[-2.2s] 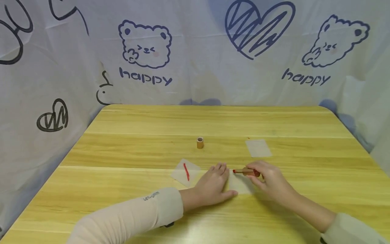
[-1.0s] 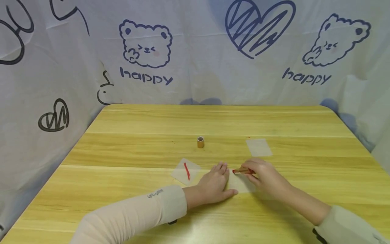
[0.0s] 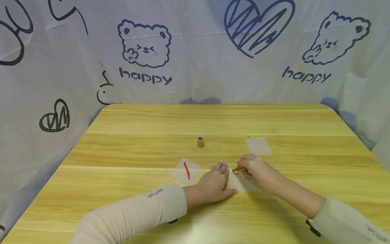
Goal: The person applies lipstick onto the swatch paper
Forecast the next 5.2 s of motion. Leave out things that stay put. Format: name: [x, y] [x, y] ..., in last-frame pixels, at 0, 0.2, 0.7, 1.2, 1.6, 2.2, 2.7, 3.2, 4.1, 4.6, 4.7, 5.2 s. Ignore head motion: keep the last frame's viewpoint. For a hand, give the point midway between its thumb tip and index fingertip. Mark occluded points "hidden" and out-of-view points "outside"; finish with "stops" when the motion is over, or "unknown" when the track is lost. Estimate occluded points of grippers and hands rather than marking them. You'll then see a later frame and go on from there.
gold lipstick tube with red bullet: [240, 169] [240, 169] [245, 174] [250, 178] [252, 180] [254, 182] [257, 185] [260, 187] [262, 159] [265, 151] [265, 150] [268, 142]
right hand: [236, 169] [237, 170] [241, 174] [245, 177] [247, 179] [249, 181] [254, 185] [255, 186] [257, 158] [260, 150] [260, 148] [263, 141]

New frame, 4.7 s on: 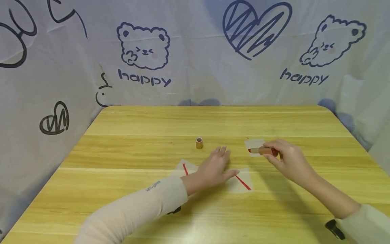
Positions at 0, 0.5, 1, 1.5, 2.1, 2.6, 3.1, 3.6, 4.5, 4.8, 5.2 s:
gold lipstick tube with red bullet: [263, 151] [266, 143] [268, 139] [266, 136] [267, 138] [266, 140] stops
left hand: [231, 158] [237, 150] [244, 144] [248, 141] [249, 144] [249, 145] unknown
right hand: [258, 150] [261, 143] [262, 137] [262, 134] [262, 136] [261, 137] [262, 137] [261, 138] stops

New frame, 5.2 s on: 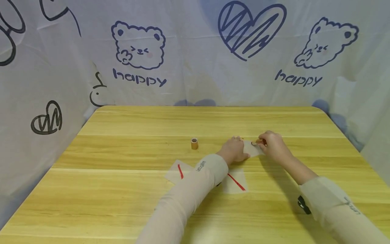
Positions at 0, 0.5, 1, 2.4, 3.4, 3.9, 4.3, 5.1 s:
gold lipstick tube with red bullet: [259, 142] [258, 143] [258, 144] [257, 153] [263, 141] [261, 136] [253, 138] [225, 149]
right hand: [254, 141] [254, 142] [253, 144] [252, 153] [258, 141] [255, 136] [249, 140] [222, 149]

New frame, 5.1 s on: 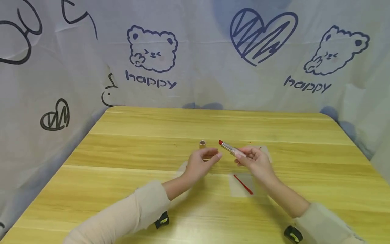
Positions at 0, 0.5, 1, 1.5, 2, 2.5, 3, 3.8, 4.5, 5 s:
gold lipstick tube with red bullet: [234, 151] [225, 158] [218, 160] [217, 162] [216, 165] [217, 166] [216, 166] [215, 165] [216, 170] [216, 169]
right hand: [232, 151] [226, 158] [220, 161] [215, 166] [214, 169] [214, 170] [213, 169] [212, 168] [213, 173] [213, 173]

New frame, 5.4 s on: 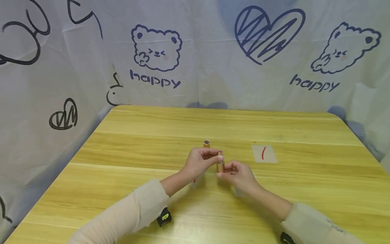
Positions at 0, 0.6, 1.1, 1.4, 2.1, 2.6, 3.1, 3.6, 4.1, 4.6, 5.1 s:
gold lipstick tube with red bullet: [221, 166] [221, 168] [220, 166] [220, 165] [220, 165] [220, 164] [224, 158] [227, 153] stops
left hand: [219, 154] [220, 155] [220, 154] [220, 154] [219, 154] [220, 153] [213, 144] [206, 136] [207, 142] [207, 145] [208, 145]
right hand: [217, 170] [215, 169] [216, 169] [217, 169] [215, 168] [216, 168] [219, 163] [222, 158] stops

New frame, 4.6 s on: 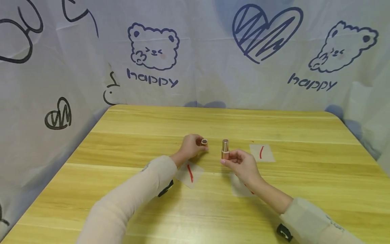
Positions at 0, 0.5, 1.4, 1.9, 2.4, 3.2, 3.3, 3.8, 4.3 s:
gold lipstick tube with red bullet: [225, 152] [225, 152] [227, 152] [225, 156] [226, 159] [229, 161] stops
gold lipstick cap: [204, 144] [205, 145] [209, 145] [211, 153] [209, 154] [206, 159] [206, 159] [212, 160] [214, 156]
left hand: [205, 144] [206, 145] [210, 146] [211, 153] [209, 154] [208, 160] [209, 160] [213, 160] [210, 154]

